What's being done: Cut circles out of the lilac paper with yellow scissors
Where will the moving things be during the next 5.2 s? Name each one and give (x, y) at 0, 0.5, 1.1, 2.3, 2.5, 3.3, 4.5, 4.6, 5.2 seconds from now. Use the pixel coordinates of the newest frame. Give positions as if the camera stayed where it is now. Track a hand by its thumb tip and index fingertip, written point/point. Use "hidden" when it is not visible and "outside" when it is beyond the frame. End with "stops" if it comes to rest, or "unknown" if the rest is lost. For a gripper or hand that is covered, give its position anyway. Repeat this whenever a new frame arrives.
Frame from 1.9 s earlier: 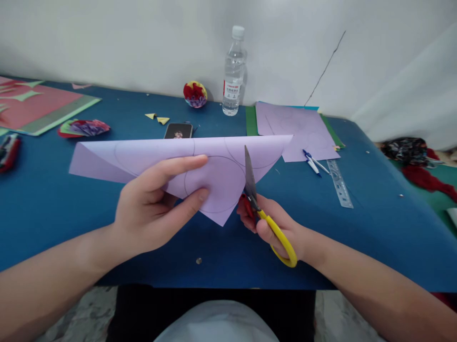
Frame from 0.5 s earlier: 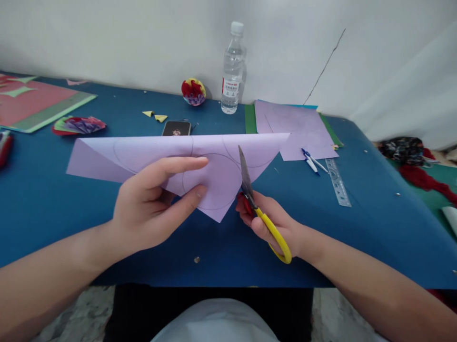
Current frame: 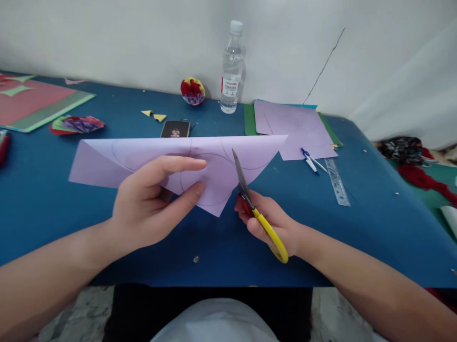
left hand: (196, 185)/(205, 167) (200, 188)/(211, 173) (196, 188)/(207, 173) (200, 190)/(212, 178) (200, 190)/(211, 182) (201, 192)/(211, 189) (202, 192)/(210, 189) (202, 192)/(210, 189) (202, 192)/(208, 185)
right hand: (243, 223)/(237, 215) (243, 226)/(239, 217) (243, 225)/(239, 218) (240, 228)/(238, 216) (239, 229)/(238, 217) (235, 232)/(239, 218) (237, 226)/(238, 216) stops

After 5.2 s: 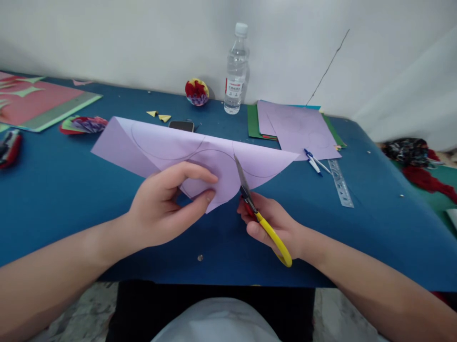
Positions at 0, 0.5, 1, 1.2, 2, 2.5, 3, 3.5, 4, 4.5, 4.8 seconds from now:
yellow-handled scissors: (257, 213) (256, 211) (258, 208) (259, 207) stops
left hand: (208, 192)/(214, 185) (208, 195)/(223, 188) (207, 194)/(229, 186) (208, 201)/(236, 186) (204, 202)/(230, 187) (205, 206)/(236, 188) (204, 209)/(234, 187) (205, 210)/(233, 187) (208, 208)/(231, 184) (208, 211)/(232, 185) (206, 209)/(233, 177)
right hand: (242, 228)/(241, 217) (245, 225)/(236, 220) (253, 220)/(239, 220) (253, 219)/(239, 218) (253, 215)/(244, 221) stops

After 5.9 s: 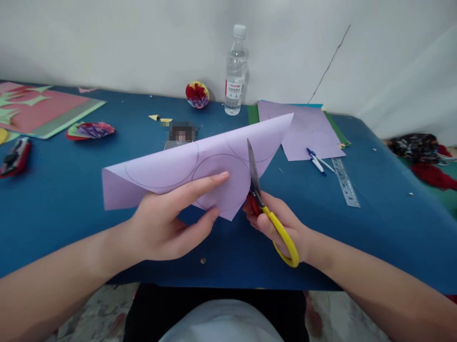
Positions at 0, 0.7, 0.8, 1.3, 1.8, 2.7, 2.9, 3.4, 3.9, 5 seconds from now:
left hand: (206, 207)/(228, 177) (206, 205)/(231, 180) (206, 204)/(230, 181) (209, 203)/(222, 203) (209, 204)/(223, 206) (210, 206)/(224, 206) (210, 208)/(226, 206) (213, 210)/(228, 205) (215, 209)/(228, 202) (216, 212)/(229, 208)
right hand: (252, 215)/(246, 215) (253, 215)/(246, 216) (253, 216)/(246, 216) (250, 220)/(245, 219) (250, 220)/(246, 219) (239, 221)/(245, 216) (238, 222)/(245, 216) (235, 227)/(245, 217) (235, 229)/(245, 218) (236, 233)/(248, 221)

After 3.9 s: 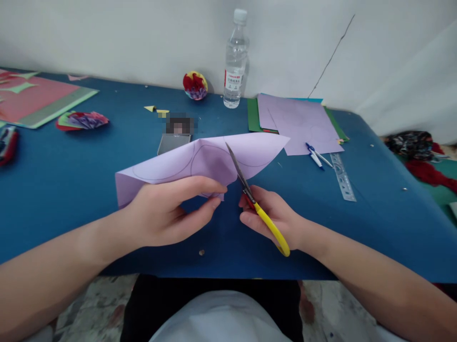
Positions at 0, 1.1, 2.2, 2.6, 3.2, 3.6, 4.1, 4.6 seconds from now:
left hand: (212, 200)/(225, 193) (214, 203)/(227, 199) (213, 203)/(226, 200) (214, 204)/(227, 200) (214, 205)/(227, 200) (214, 206)/(227, 199) (214, 206)/(227, 200) (217, 210)/(228, 201)

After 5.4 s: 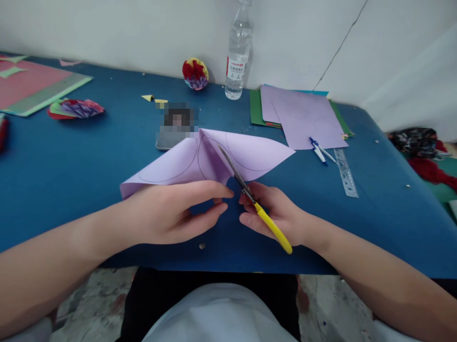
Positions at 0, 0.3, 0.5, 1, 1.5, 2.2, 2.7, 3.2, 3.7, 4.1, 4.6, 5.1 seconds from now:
lilac paper with drawn circles: (206, 160) (206, 160) (206, 160) (207, 158) (204, 154) (203, 154) (205, 153) (205, 147) (210, 147) (212, 147) (216, 144) (219, 143)
yellow-handled scissors: (255, 202) (255, 203) (255, 203) (255, 202) (258, 199) (263, 198) (264, 194) stops
left hand: (220, 208)/(233, 201) (220, 210)/(233, 205) (220, 211)/(233, 207) (216, 208)/(233, 196) (214, 192)/(223, 185) (208, 194)/(217, 196) (206, 201)/(220, 202) (206, 175)/(217, 174) (210, 178)/(220, 172) (210, 179)/(220, 171) (209, 179)/(219, 171) (206, 175)/(217, 162)
right hand: (234, 222)/(246, 210) (234, 222)/(245, 210) (234, 222)/(246, 210) (235, 220)/(249, 209) (235, 220)/(247, 207) (242, 216)/(244, 210) (244, 206)/(249, 208) (244, 205)/(249, 206) (254, 198)/(248, 206) (256, 201)/(251, 206) stops

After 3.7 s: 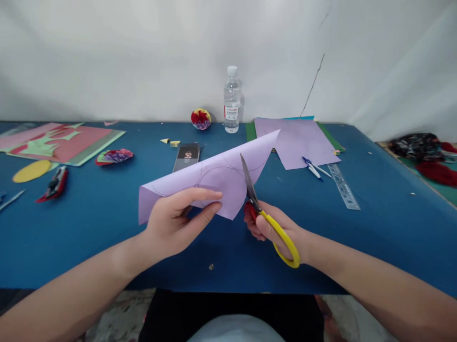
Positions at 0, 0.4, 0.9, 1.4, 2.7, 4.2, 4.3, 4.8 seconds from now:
left hand: (214, 204)/(221, 199) (214, 205)/(221, 198) (214, 204)/(221, 198) (211, 201)/(219, 191) (209, 199)/(214, 188) (201, 194)/(205, 185) stops
right hand: (250, 218)/(250, 225) (251, 220)/(252, 225) (253, 219)/(253, 226) (252, 220)/(254, 226) (253, 215)/(258, 226) (251, 221)/(264, 231) stops

